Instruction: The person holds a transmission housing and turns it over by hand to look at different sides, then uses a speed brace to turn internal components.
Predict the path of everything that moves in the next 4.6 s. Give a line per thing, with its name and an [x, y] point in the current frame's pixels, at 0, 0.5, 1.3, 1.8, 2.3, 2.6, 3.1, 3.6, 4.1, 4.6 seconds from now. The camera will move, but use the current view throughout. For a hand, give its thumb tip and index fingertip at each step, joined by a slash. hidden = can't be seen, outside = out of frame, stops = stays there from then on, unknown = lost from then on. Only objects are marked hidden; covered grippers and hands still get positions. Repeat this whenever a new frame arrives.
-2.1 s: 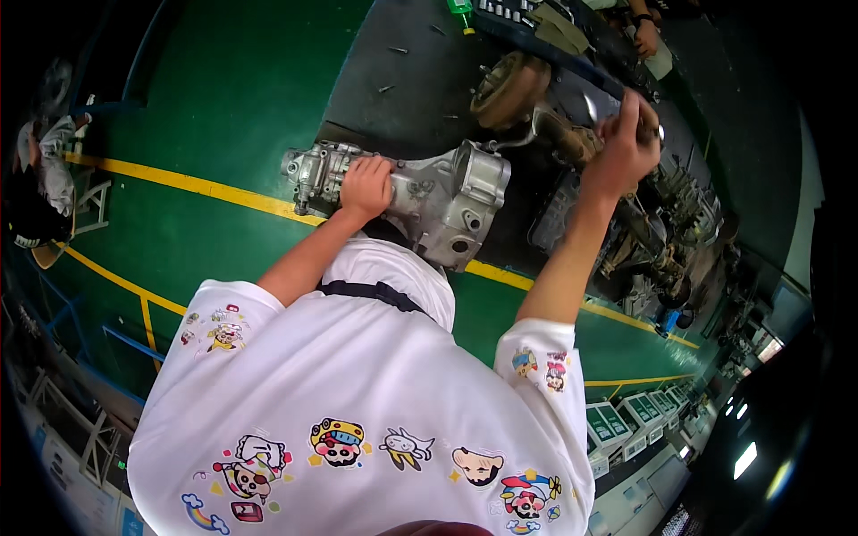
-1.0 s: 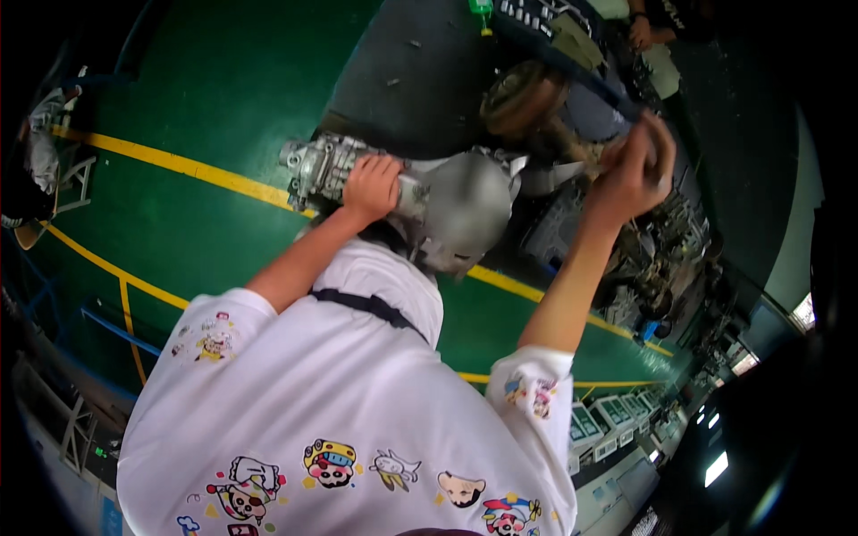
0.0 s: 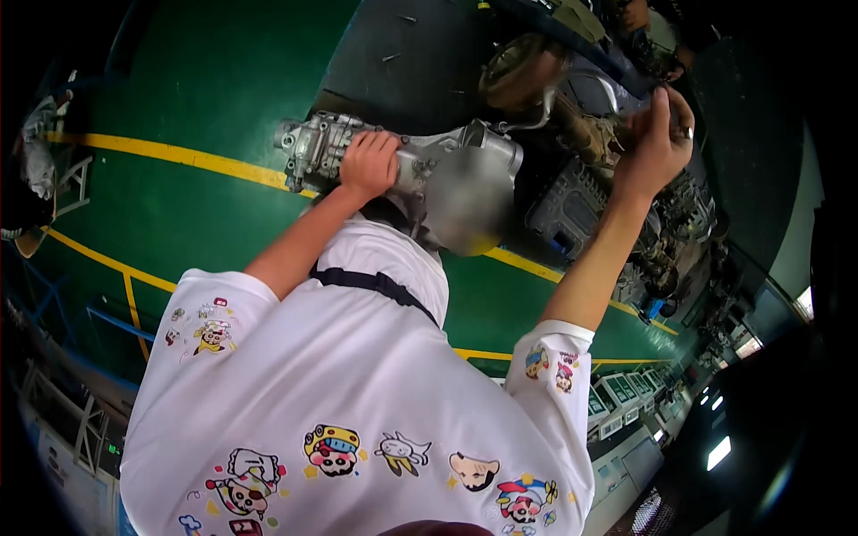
metal speed brace: [585, 74] [563, 139] [565, 116] [558, 160] [557, 174] [565, 76] [569, 71] [569, 119] [593, 182] [588, 194]
left hand: [394, 154]/[395, 148] [393, 154]/[393, 146] [393, 153]/[393, 146] [393, 154]/[393, 148] [394, 156]/[395, 146] [393, 157]/[393, 148] [391, 157]/[392, 149] [390, 160]/[390, 149] [388, 159]/[392, 148] [377, 160]/[382, 151]
right hand: [659, 95]/[662, 91] [632, 77]/[631, 76] [632, 81]/[631, 78] [628, 84]/[629, 82] [649, 93]/[646, 89] [659, 86]/[657, 84] [661, 101]/[660, 95] [634, 89]/[631, 88] [736, 191]/[737, 178] [706, 219]/[716, 206]

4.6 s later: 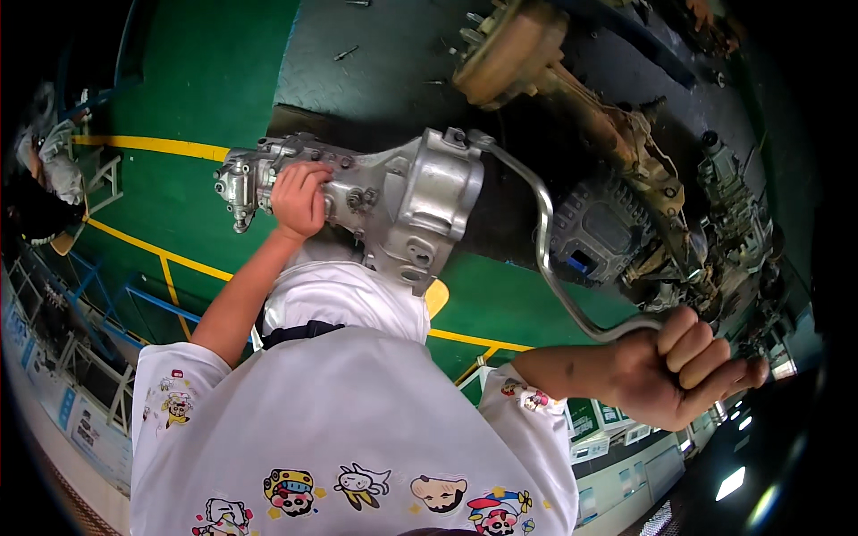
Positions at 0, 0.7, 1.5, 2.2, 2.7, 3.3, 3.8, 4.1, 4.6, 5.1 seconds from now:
metal speed brace: [552, 281] [467, 288] [515, 68] [407, 282] [470, 169] [426, 245] [464, 89] [538, 104] [532, 276] [554, 249]
left hand: [321, 189]/[327, 177] [326, 184]/[330, 174] [332, 185]/[333, 174] [335, 186]/[334, 174] [336, 184]/[334, 174] [336, 182]/[334, 174] [469, 196]/[431, 83] [594, 261]/[631, 175] [587, 303]/[566, 281] [611, 268]/[599, 255]
right hand: [737, 379]/[761, 368] [712, 267]/[755, 166] [795, 187]/[755, 162] [652, 158]/[678, 148] [650, 96]/[688, 84] [603, 66]/[634, 43] [640, 73]/[627, 50] [748, 291]/[655, 277] [803, 251]/[731, 267] [783, 195]/[713, 229]

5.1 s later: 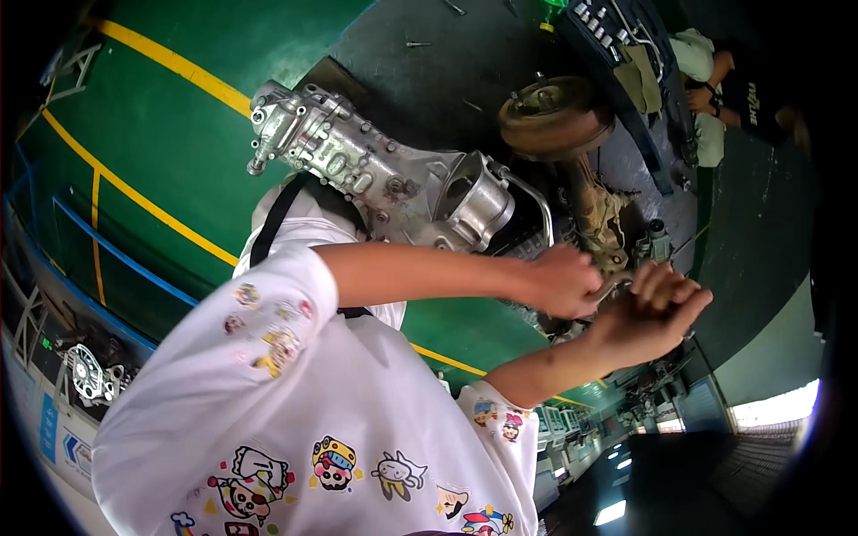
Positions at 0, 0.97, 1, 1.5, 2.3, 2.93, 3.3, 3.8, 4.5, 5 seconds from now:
metal speed brace: [563, 284] [542, 277] [548, 251] [590, 204] [588, 194] [603, 230] [572, 283] [614, 212] [601, 267] [597, 82]
left hand: [584, 304]/[576, 293] [571, 286]/[568, 276] [562, 276]/[560, 264] [605, 210]/[596, 199] [597, 194]/[585, 189] [618, 237]/[619, 213] [578, 337]/[601, 314] [629, 260]/[639, 230] [677, 368]/[691, 328] [570, 101]/[559, 74]
right hand: [711, 299]/[673, 303] [676, 296]/[642, 318] [681, 305]/[648, 326] [630, 323]/[600, 340] [655, 328]/[615, 341] [673, 416]/[644, 395] [729, 383]/[698, 361] [716, 354]/[687, 337] [659, 319]/[652, 301] [500, 191]/[502, 188]

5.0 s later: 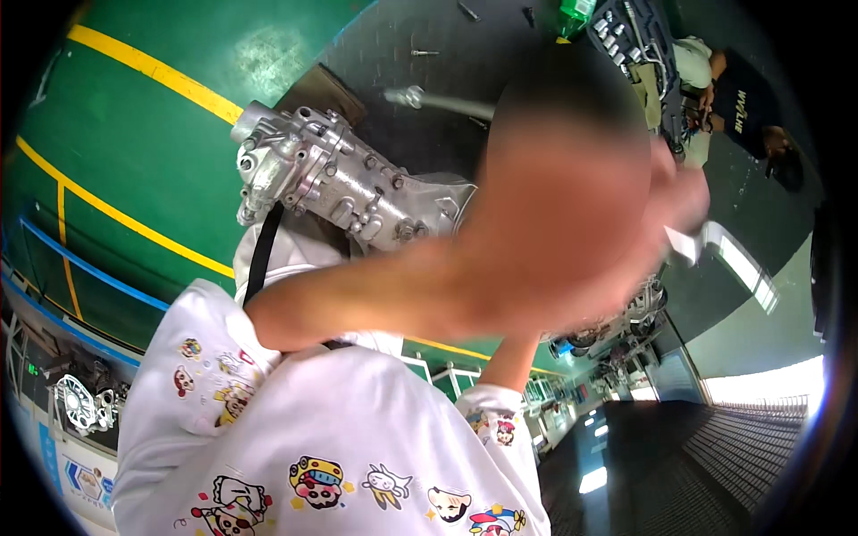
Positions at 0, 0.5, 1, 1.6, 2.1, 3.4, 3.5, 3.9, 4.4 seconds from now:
metal speed brace: [677, 234] [59, 398] [102, 326] [86, 321] [100, 411] [439, 230] [442, 225] [464, 217] [463, 208]
silver transmission housing: [375, 204] [390, 195] [384, 174] [400, 164] [387, 227] [392, 205] stops
right hand: [509, 221]/[510, 214] [510, 178]/[520, 172] [499, 164]/[509, 156] [502, 162]/[514, 153] [433, 319]/[441, 305] [425, 281]/[416, 280] [426, 273]/[417, 272] [436, 260]/[438, 257] [431, 253]/[450, 249]

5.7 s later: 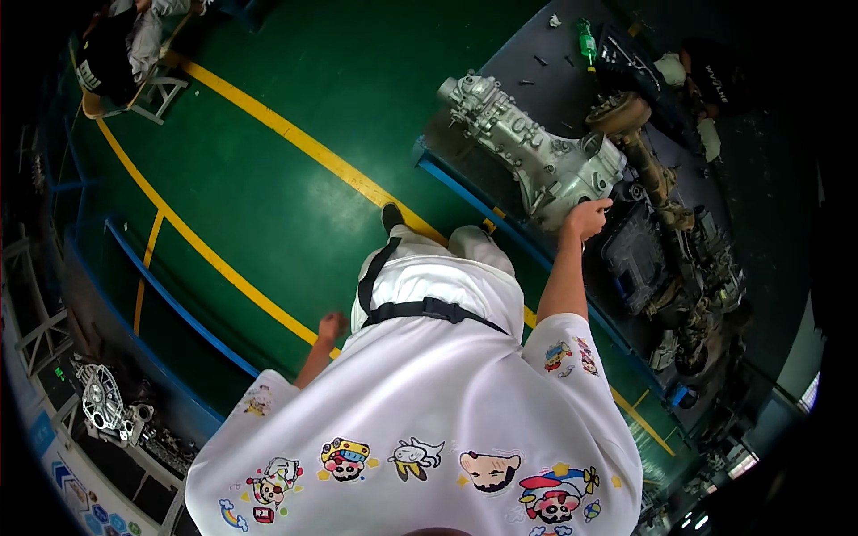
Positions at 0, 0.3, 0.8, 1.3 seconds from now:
left hand: [342, 312]/[343, 314] [349, 309]/[351, 307] [342, 291]/[345, 291] [343, 233]/[348, 232]

